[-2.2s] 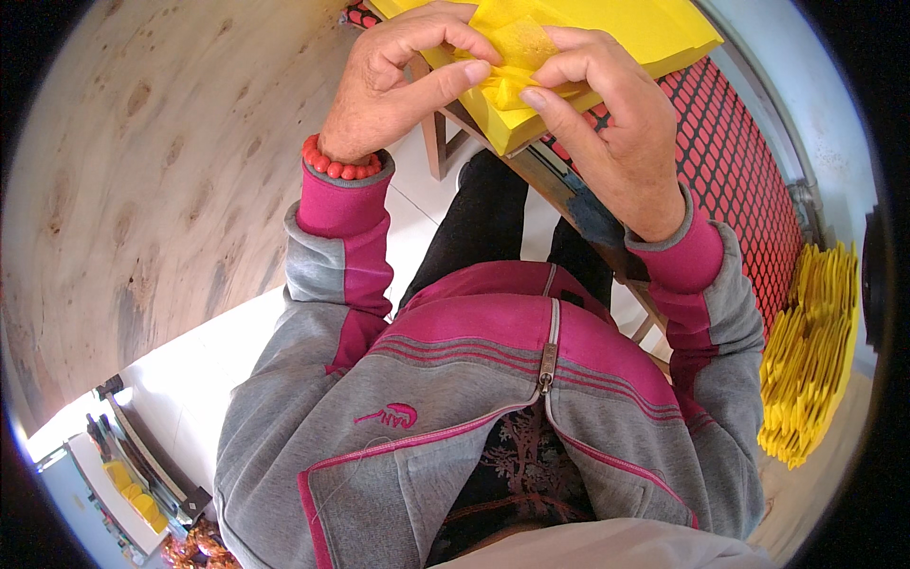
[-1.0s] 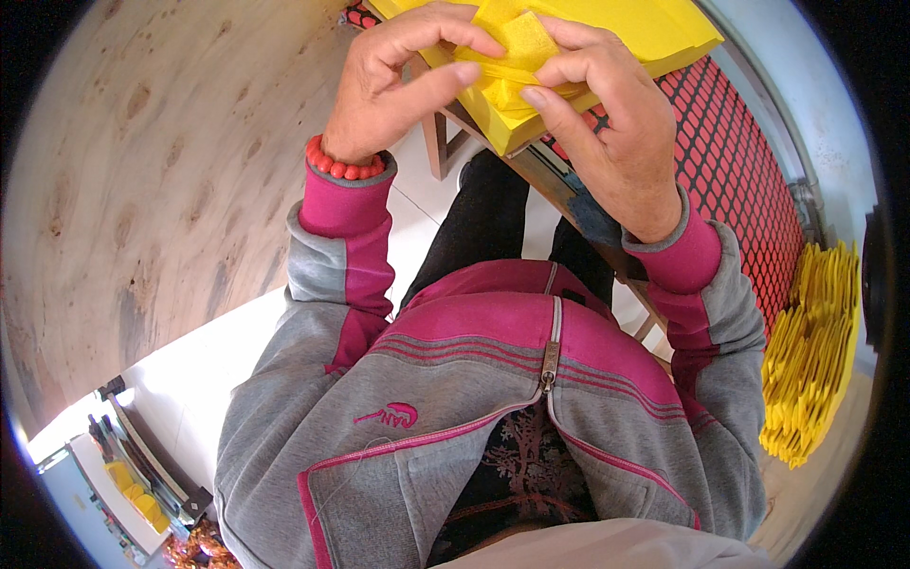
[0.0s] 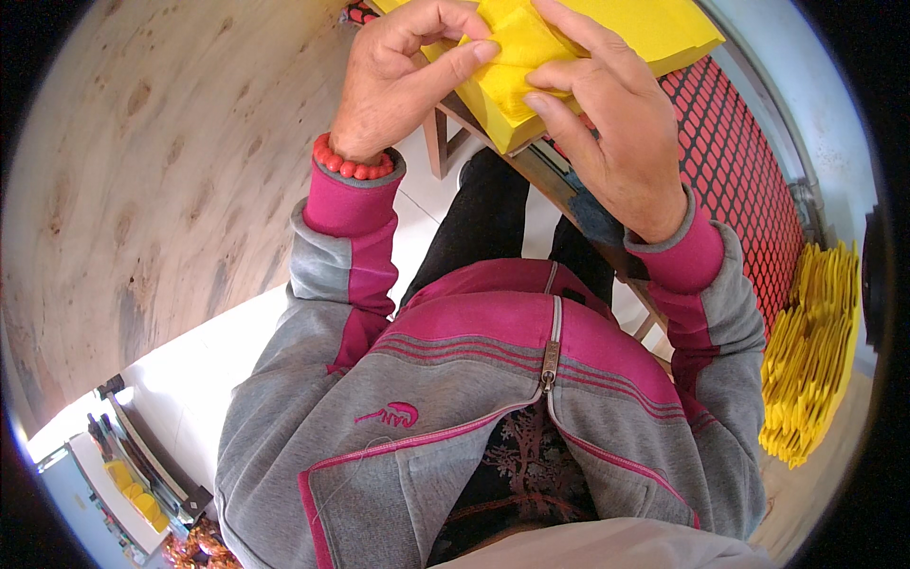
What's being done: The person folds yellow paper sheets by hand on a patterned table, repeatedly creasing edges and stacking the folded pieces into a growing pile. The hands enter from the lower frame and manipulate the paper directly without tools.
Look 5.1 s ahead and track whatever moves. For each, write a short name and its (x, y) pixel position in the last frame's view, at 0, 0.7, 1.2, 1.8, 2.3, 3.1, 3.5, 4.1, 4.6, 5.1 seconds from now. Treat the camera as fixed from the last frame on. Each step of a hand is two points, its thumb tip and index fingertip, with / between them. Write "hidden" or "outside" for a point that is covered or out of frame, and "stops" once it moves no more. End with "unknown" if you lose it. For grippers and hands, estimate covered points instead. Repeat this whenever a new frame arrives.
thin bunch of yellow paper sheets: (523, 26) (526, 28) (525, 29) (525, 26) (541, 48) (531, 54) (565, 33) (549, 30) (547, 29) (541, 27)
left hand: (468, 53)/(470, 41) (478, 74)/(484, 60) (477, 60)/(479, 51) (472, 86)/(484, 62) (495, 79)/(492, 71) (453, 47)/(469, 43) (460, 51)/(498, 54) (460, 66)/(496, 56) (465, 62)/(486, 62) (468, 63)/(491, 61)
right hand: (537, 75)/(539, 40) (541, 95)/(559, 75) (539, 100)/(556, 84) (540, 102)/(561, 87) (553, 73)/(565, 35) (600, 209)/(606, 194) (559, 250)/(568, 240) (537, 108)/(548, 92) (545, 96)/(548, 84) (550, 90)/(552, 78)

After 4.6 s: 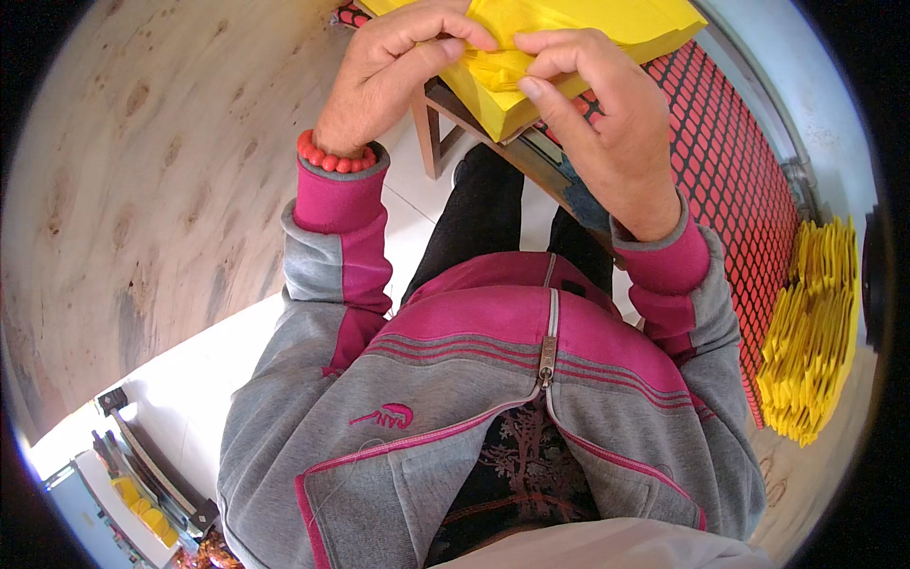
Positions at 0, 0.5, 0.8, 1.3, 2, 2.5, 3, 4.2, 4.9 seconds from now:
thin bunch of yellow paper sheets: (533, 17) (527, 15) (527, 16) (528, 16) (531, 17) (534, 29) (492, 59) (536, 17) (529, 11)
left hand: (456, 52)/(476, 51) (459, 53)/(481, 50) (465, 57)/(481, 52) (475, 56)/(483, 53) (478, 70)/(481, 51) (479, 67)/(476, 59) (440, 35)/(447, 17) (462, 28)/(464, 31) (474, 64)/(477, 49)

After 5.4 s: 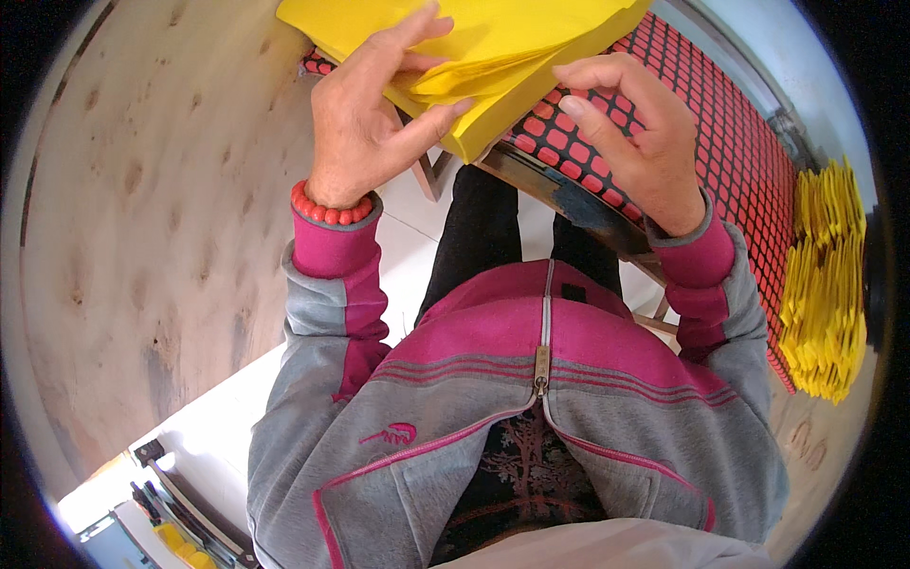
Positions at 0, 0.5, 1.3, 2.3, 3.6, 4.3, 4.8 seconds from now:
thin bunch of yellow paper sheets: (476, 26) (477, 14) outside (681, 127) (682, 161) (686, 166) (696, 166)
left hand: (454, 94)/(448, 31) (436, 77)/(455, 47) (402, 0)/outside (741, 242)/(747, 237) (709, 160)/(711, 101) (712, 163)/(717, 126) (708, 184)/(719, 139)
right hand: (566, 107)/(572, 83) (589, 127)/(589, 106) (583, 13)/(529, 53) (750, 130)/(736, 117) (747, 118)/(739, 123) (744, 122)/(750, 124) (746, 151)/(745, 149)

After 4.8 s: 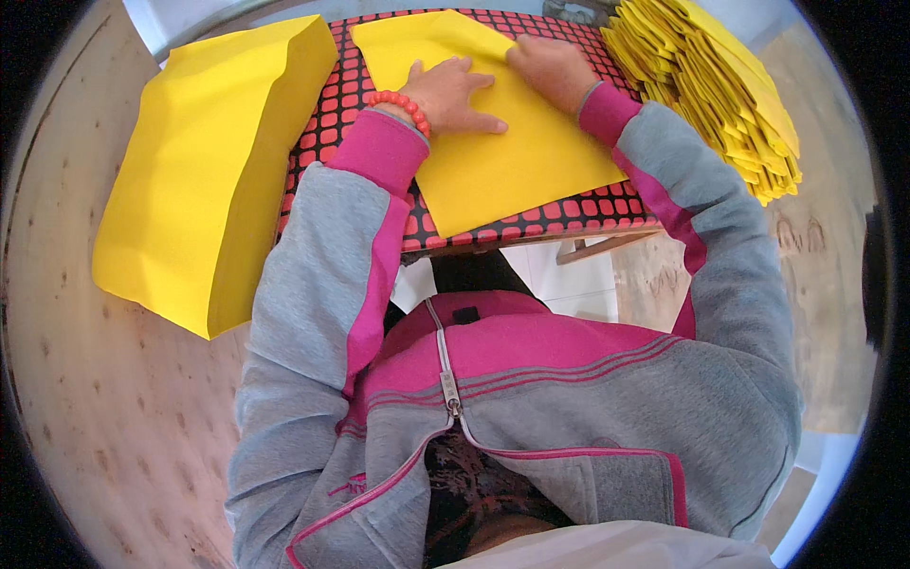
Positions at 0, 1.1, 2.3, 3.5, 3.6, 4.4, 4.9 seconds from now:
thin bunch of yellow paper sheets: (483, 121) (496, 109) (494, 109) (508, 104) (510, 103) (508, 98) (494, 100)
left hand: (498, 132)/(486, 78) (486, 129)/(468, 79) (481, 121)/(460, 76) (474, 115)/(449, 77) (473, 114)/(448, 78) (464, 114)/(440, 75) (439, 69)/(424, 30)
right hand: (524, 63)/(523, 61) (541, 33)/(543, 48) (530, 36)/(534, 31) (566, 66)/(574, 57) (560, 58)/(585, 65) (544, 42)/(544, 47) (564, 75)/(560, 77)

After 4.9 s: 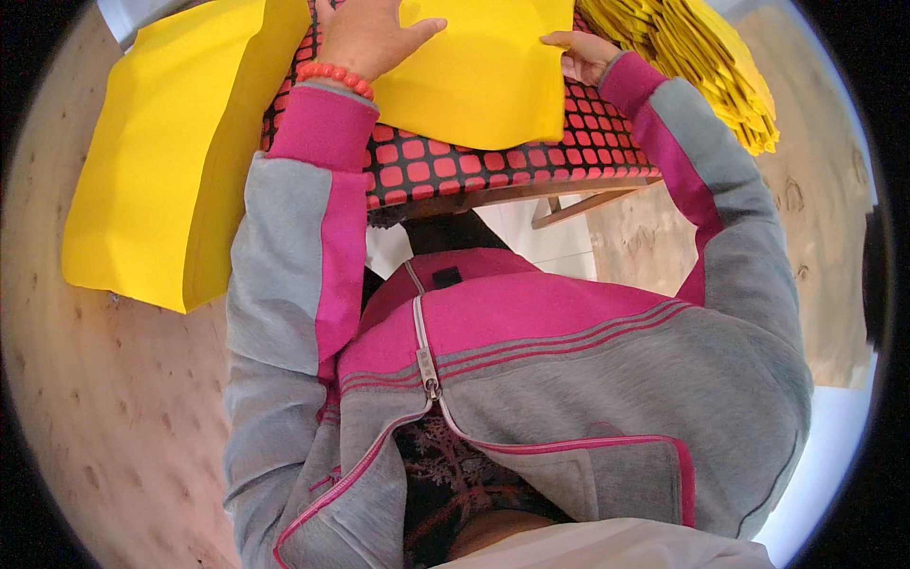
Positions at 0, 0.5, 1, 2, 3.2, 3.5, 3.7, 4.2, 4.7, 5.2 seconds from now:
thin bunch of yellow paper sheets: (469, 60) (420, 101) (481, 99) (463, 85) (454, 82) (443, 92) (443, 83) (454, 84) (469, 81) (469, 84)
left hand: (415, 27)/outside (515, 135)/(502, 110) (456, 147)/(454, 144) (330, 125)/(331, 116) (316, 118)/(293, 86) (328, 118)/(319, 70) (497, 156)/(495, 90) (504, 170)/(488, 104) (489, 172)/(478, 111) (386, 202)/(346, 130)
right hand: (539, 36)/(534, 39) (512, 78)/(497, 73) (533, 224)/(521, 226) (597, 97)/(581, 86) (583, 88)/(590, 65) (584, 88)/(589, 67) (586, 89)/(589, 72) (588, 87)/(600, 65) (476, 190)/(487, 117) (574, 154)/(598, 105)

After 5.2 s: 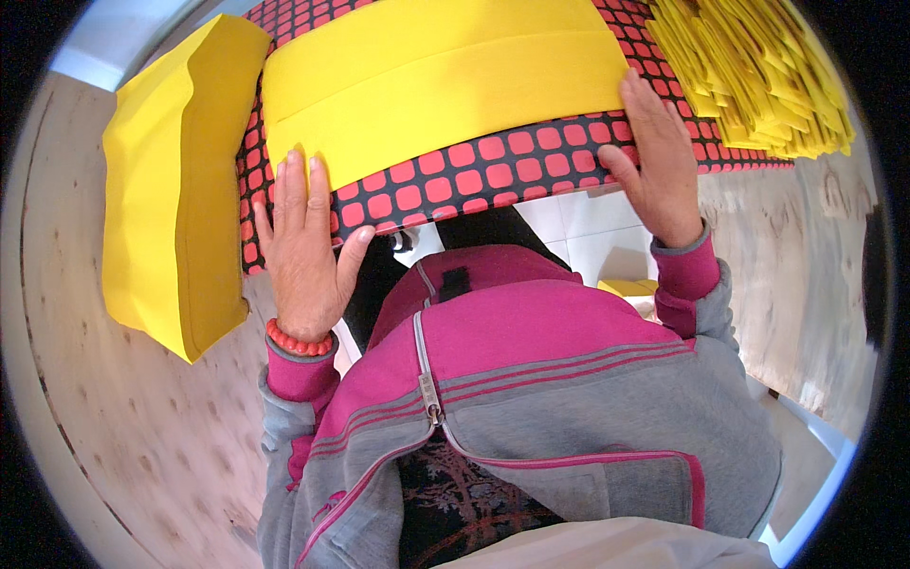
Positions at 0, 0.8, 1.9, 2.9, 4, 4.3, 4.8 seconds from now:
thin bunch of yellow paper sheets: (444, 78) (445, 71) (424, 52) (484, 138) (473, 119) (479, 104) (487, 122)
left hand: (369, 226)/(314, 158) (362, 215)/(317, 151) (446, 110)/(451, 85) (418, 164)/(445, 134) (382, 83)/(397, 71) (378, 56)/(381, 40) (337, 233)/(332, 193)
right hand: (598, 146)/(627, 81) (597, 149)/(610, 91) (602, 82)/(573, 53) (652, 151)/(671, 91) (473, 219)/(437, 193) (427, 218)/(403, 196) (372, 227)/(361, 208)

